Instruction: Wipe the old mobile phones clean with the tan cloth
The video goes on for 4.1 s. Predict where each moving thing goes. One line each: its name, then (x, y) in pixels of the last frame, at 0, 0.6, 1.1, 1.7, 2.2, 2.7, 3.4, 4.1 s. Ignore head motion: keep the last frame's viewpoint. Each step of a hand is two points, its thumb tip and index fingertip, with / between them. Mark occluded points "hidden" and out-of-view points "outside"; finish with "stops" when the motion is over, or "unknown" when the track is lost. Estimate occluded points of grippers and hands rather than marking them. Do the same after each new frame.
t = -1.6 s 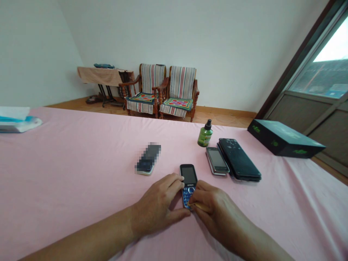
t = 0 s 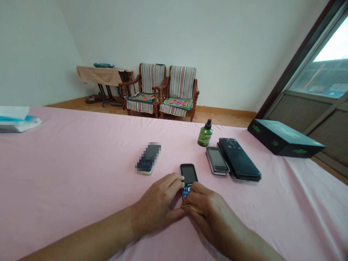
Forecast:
tan cloth: (194, 209) (209, 203) (197, 195) (195, 204) (195, 200) (197, 209) (197, 195) (197, 194)
right hand: (190, 207)/(188, 219) (210, 203)/(204, 208) (197, 196)/(194, 206) (197, 202)/(190, 210) (200, 199)/(194, 208) (197, 208)/(194, 222) (202, 193)/(200, 205) (203, 191)/(199, 200)

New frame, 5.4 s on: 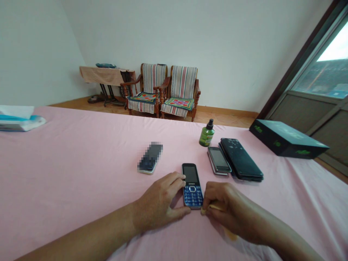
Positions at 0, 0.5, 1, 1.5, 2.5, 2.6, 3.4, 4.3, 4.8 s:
tan cloth: (220, 216) (207, 196) (213, 214) (197, 206) (209, 216) (210, 215) (207, 203) (193, 200) (191, 202)
right hand: (215, 211)/(207, 219) (202, 180)/(198, 184) (211, 201)/(205, 208) (204, 207)/(198, 216) (209, 202)/(205, 210) (208, 199)/(204, 206) (203, 189)/(197, 196) (201, 202)/(194, 210) (199, 203)/(195, 212)

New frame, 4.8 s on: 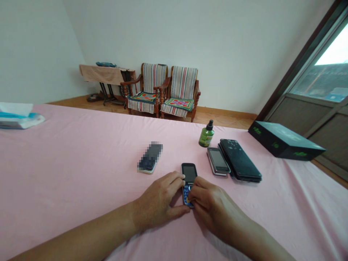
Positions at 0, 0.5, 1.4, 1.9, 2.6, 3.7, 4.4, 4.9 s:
tan cloth: (190, 202) (189, 191) (195, 195) (193, 182) (187, 196) (197, 187) (191, 186) (206, 195)
left hand: (190, 210)/(191, 191) (189, 210)/(190, 191) (189, 210)/(189, 190) (189, 212)/(189, 190) (188, 211)/(192, 179) (189, 211)/(192, 185) (189, 211)/(191, 186) (189, 212)/(192, 183)
right hand: (198, 203)/(194, 211) (195, 192)/(190, 200) (194, 194)/(190, 202) (193, 182)/(188, 185) (191, 193)/(187, 204) (196, 186)/(190, 193) (195, 186)/(188, 192) (203, 192)/(197, 195)

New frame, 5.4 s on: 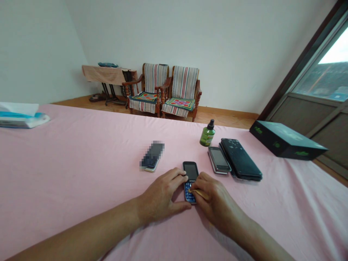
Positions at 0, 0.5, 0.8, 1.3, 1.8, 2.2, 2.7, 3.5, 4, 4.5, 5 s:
blue keypad phone: (191, 183) (190, 183) (192, 183) (190, 183) (191, 183) (191, 184) (193, 184) (193, 183) (193, 183) (190, 189) (191, 191)
tan cloth: (200, 194) (200, 194) (207, 189) (194, 184) (194, 183) (194, 183) (206, 185) (213, 190) (215, 202) (206, 185) (204, 187)
left hand: (191, 208)/(192, 182) (191, 209)/(192, 182) (190, 209)/(193, 181) (190, 209)/(194, 184) (191, 208)/(194, 182) (190, 208)/(193, 183) (190, 208)/(194, 181) (189, 209)/(192, 181) (190, 209)/(192, 181) (181, 213)/(192, 186) (183, 218)/(192, 187)
right hand: (198, 193)/(193, 201) (198, 192)/(193, 200) (204, 187)/(199, 191) (198, 187)/(190, 190) (204, 194)/(200, 201) (195, 181)/(190, 187) (209, 181)/(204, 188) (205, 179)/(201, 184) (203, 191)/(199, 195) (201, 171)/(197, 172) (200, 180)/(195, 185)

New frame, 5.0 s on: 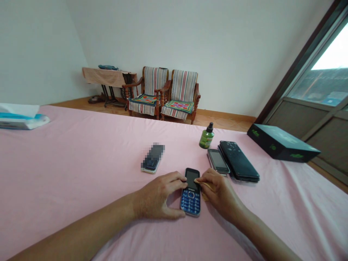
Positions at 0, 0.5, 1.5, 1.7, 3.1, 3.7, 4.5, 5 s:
tan cloth: (204, 188) (202, 204) (194, 180) (195, 192) hidden (203, 211) (205, 203) (207, 203)
left hand: (184, 218)/(192, 188) (185, 220)/(192, 189) (189, 221)/(195, 189) (190, 221)/(193, 191) (190, 223)/(193, 185) (190, 218)/(193, 184) (188, 219)/(193, 184) (189, 215)/(194, 192)
right hand: (200, 182)/(196, 186) (203, 204)/(196, 213) (198, 181)/(190, 186) (199, 194)/(191, 201) (191, 203)/(183, 212) (201, 210)/(194, 215) (201, 186)/(196, 192) (201, 185)/(198, 189)

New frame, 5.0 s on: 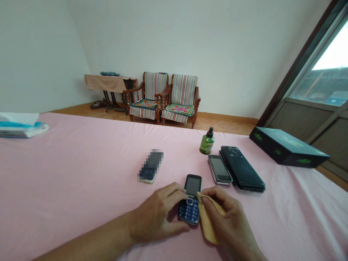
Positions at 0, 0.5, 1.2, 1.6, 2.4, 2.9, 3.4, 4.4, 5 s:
blue keypad phone: (191, 199) (190, 196) (190, 193) (191, 194) (185, 197) (189, 195) (190, 193) (190, 189) (187, 187)
tan cloth: (209, 218) (215, 201) (215, 198) (212, 199) (193, 214) (193, 213) (206, 200) (213, 196) (209, 194)
left hand: (190, 232)/(194, 205) (184, 218)/(189, 209) (181, 207)/(185, 202) (179, 205)/(186, 205) (183, 204)/(186, 203) (183, 205)/(187, 201) (181, 199)/(186, 201) (177, 195)/(182, 200) (173, 189)/(175, 191)
right hand: (202, 197)/(199, 201) (213, 185)/(209, 184) (213, 182)/(207, 180) (213, 185)/(205, 180) (194, 202)/(182, 194) (195, 205)/(183, 196) (208, 186)/(199, 181) (211, 180)/(205, 176) (209, 182)/(202, 177)

